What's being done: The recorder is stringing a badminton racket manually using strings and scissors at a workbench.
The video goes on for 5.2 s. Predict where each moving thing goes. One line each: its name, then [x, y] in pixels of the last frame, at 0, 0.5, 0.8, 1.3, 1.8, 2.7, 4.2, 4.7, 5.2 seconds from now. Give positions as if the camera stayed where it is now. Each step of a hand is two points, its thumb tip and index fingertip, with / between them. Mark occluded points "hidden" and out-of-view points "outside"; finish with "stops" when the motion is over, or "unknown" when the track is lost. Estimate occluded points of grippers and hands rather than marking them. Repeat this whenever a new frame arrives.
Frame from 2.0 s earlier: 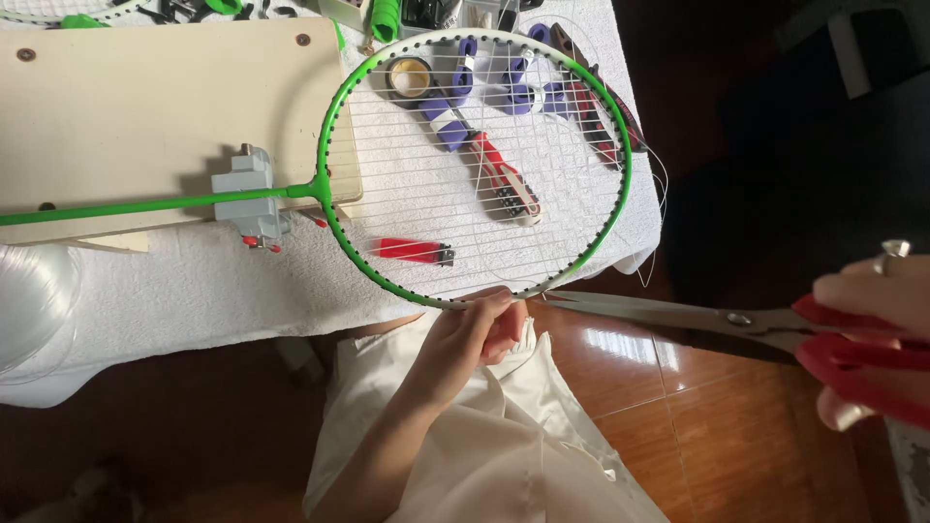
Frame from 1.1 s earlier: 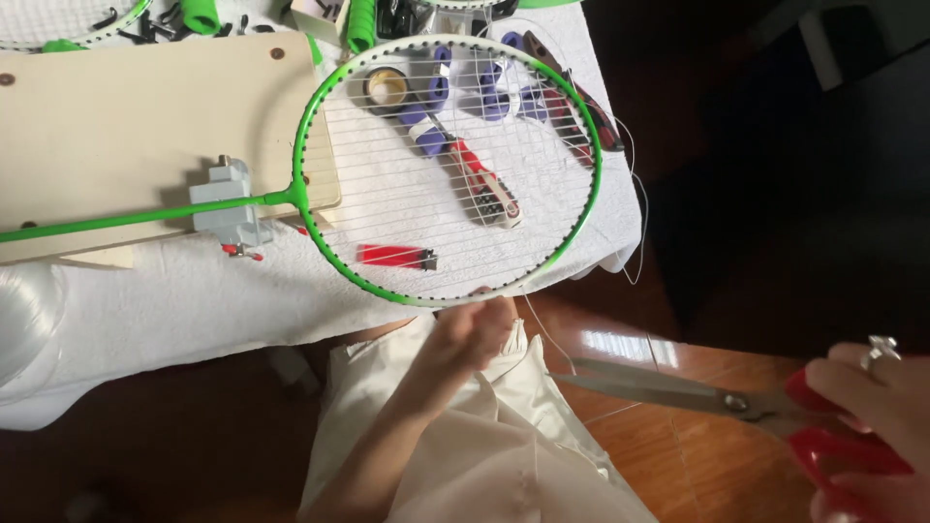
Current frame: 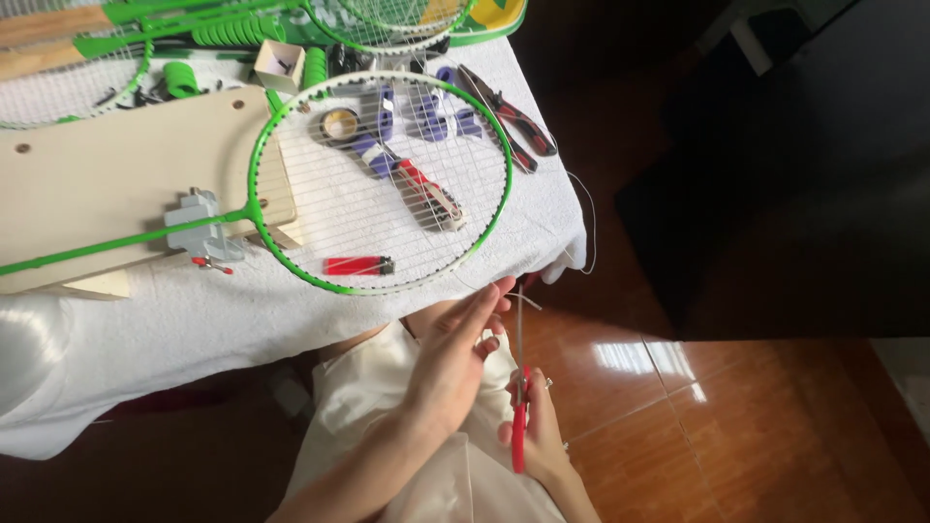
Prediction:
red-handled scissors: [520, 372] [517, 322] [521, 326] [535, 345] [591, 279] [513, 214] [393, 223] stops
white racket string: [520, 296] [515, 275] [516, 275] [527, 291] [491, 302] [466, 289] [472, 305] [528, 321] [519, 327]
left hand: [488, 298]/[509, 288] [494, 283]/[514, 270] [498, 284]/[518, 275] [507, 309]/[508, 292] [507, 345]/[510, 320] [456, 348]/[456, 322] [460, 286]/[497, 287] [464, 268]/[512, 268] [477, 274]/[503, 262]
right hand: [491, 422]/[510, 384] [494, 350]/[494, 326] [516, 342]/[499, 339] [525, 377]/[517, 361] [594, 324]/[599, 309] [533, 248]/[544, 220] [488, 311]/[483, 303] unknown

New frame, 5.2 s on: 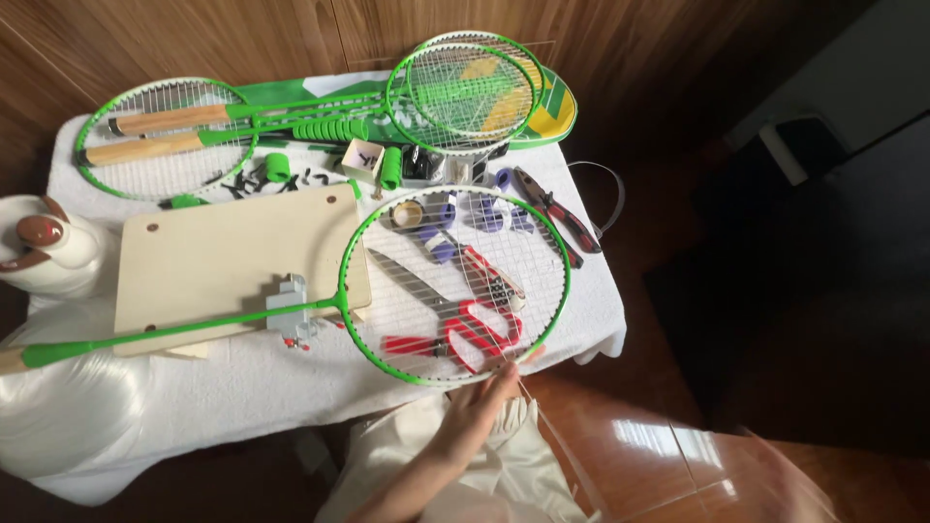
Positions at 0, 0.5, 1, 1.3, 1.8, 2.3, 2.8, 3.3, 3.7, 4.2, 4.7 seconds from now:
white racket string: [552, 430] [547, 433] [536, 437] [501, 405] [550, 456] [514, 410] [500, 408] [491, 464] [508, 425] [507, 412] [515, 400]
left hand: [511, 370]/[535, 357] [502, 380]/[526, 364] [508, 385]/[535, 378] [497, 381]/[526, 366] [503, 392]/[533, 383] [489, 412]/[494, 367] [473, 385]/[506, 373] [469, 394]/[497, 404] [508, 445]/[508, 449] [499, 445]/[493, 457] [482, 427]/[480, 457]
right hand: [575, 475]/[552, 441] [577, 485]/[573, 481] unknown

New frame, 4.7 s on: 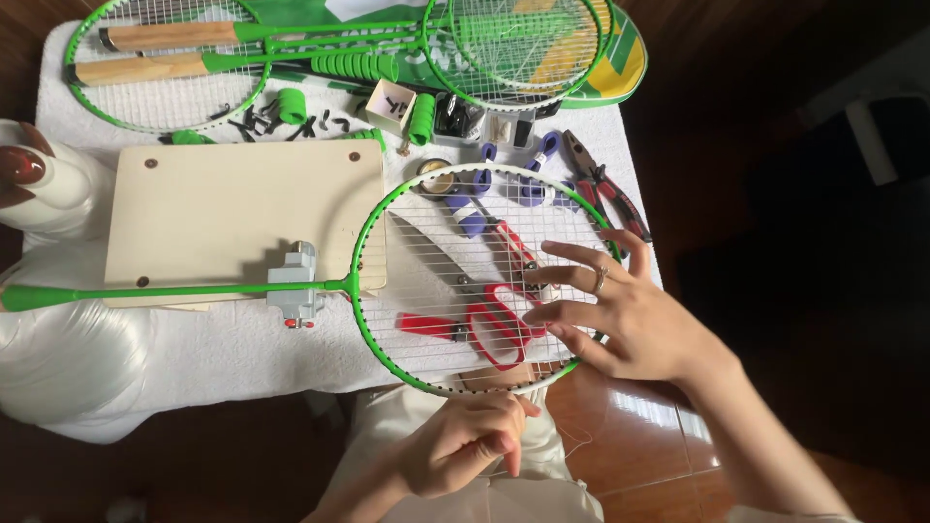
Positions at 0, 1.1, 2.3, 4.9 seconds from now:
white racket string: [545, 407] [551, 396] [524, 461] [542, 399]
left hand: [507, 437]/[499, 459] [498, 424]/[495, 458] outside unknown
right hand: [565, 331]/[540, 321] [551, 257]/[523, 250] [540, 449]/[546, 443] [516, 432]/[491, 447]

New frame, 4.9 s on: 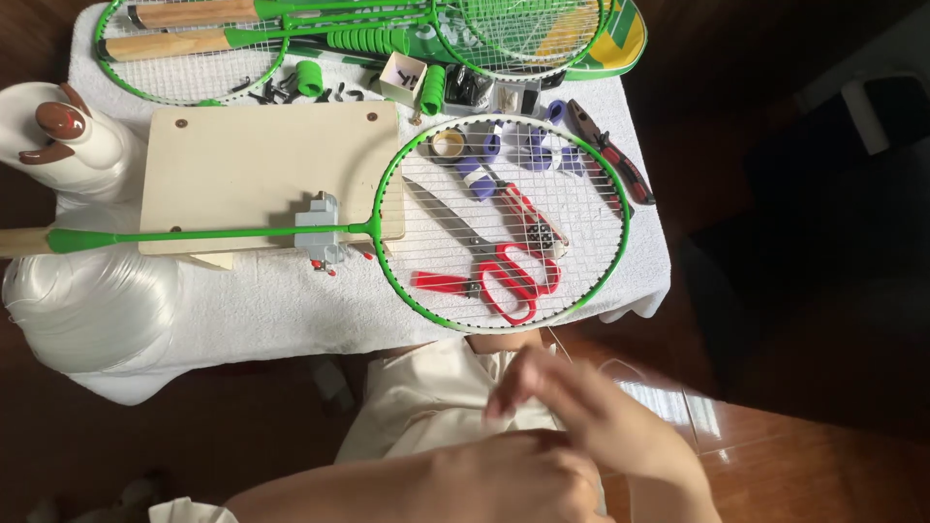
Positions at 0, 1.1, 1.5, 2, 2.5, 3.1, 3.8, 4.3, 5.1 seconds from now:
white racket string: [555, 349] [544, 382] [543, 380] [545, 377] [543, 374] [546, 368] [552, 362] stops
right hand: [532, 377]/[508, 396] [557, 419]/[567, 449] [554, 414]/[568, 444] [557, 415]/[568, 443] [553, 403]/[558, 432] [552, 393]/[553, 423] [563, 397]/[564, 431] [551, 392]/[545, 405] [536, 324]/[537, 305]

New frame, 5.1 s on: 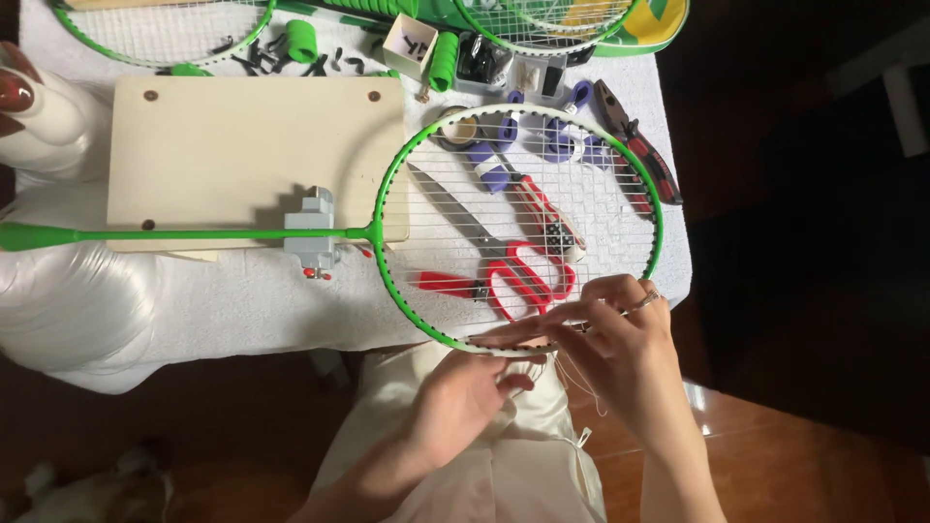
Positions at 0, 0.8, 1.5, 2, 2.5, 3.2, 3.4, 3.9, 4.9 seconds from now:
white racket string: [561, 369] [539, 332] [563, 370] [568, 370] [570, 368] [575, 381] stops
left hand: [491, 353]/[531, 328] [499, 373]/[504, 287] [505, 359]/[530, 296] [489, 349]/[522, 302] [487, 346]/[515, 305] [491, 342]/[518, 287] [493, 346]/[512, 279] [497, 342]/[522, 289] [498, 335]/[518, 266]
right hand: [550, 330]/[553, 310] [542, 331]/[532, 303] [544, 313]/[540, 281] [546, 308]/[542, 285] [542, 306]/[533, 285] [544, 306]/[540, 282] [541, 310]/[532, 286] [542, 303]/[538, 277] [532, 298]/[527, 272]

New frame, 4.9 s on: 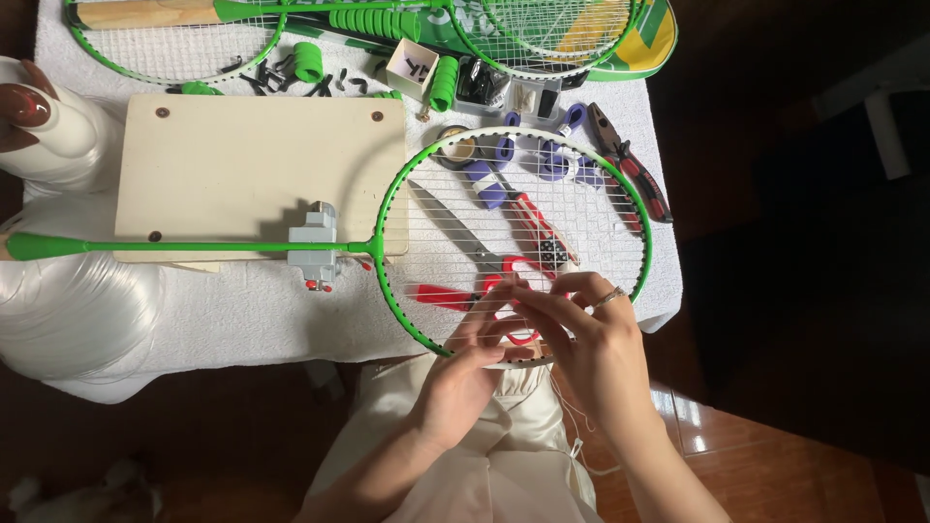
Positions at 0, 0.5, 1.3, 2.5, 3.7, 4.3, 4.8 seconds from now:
white racket string: [567, 401] [569, 406] [576, 404] [570, 406] [579, 409] [583, 413] [574, 394]
left hand: [495, 351]/[515, 284] [491, 352]/[505, 279] [482, 337]/[517, 284] [480, 347]/[508, 267] [454, 280]/[501, 246] [445, 269]/[476, 227] [435, 259]/[484, 225]
right hand: [528, 315]/[524, 290] [533, 314]/[521, 291] [531, 283]/[523, 269] [525, 293]/[519, 266] [529, 293]/[520, 260] [531, 278]/[517, 245] [525, 225]/[532, 213]

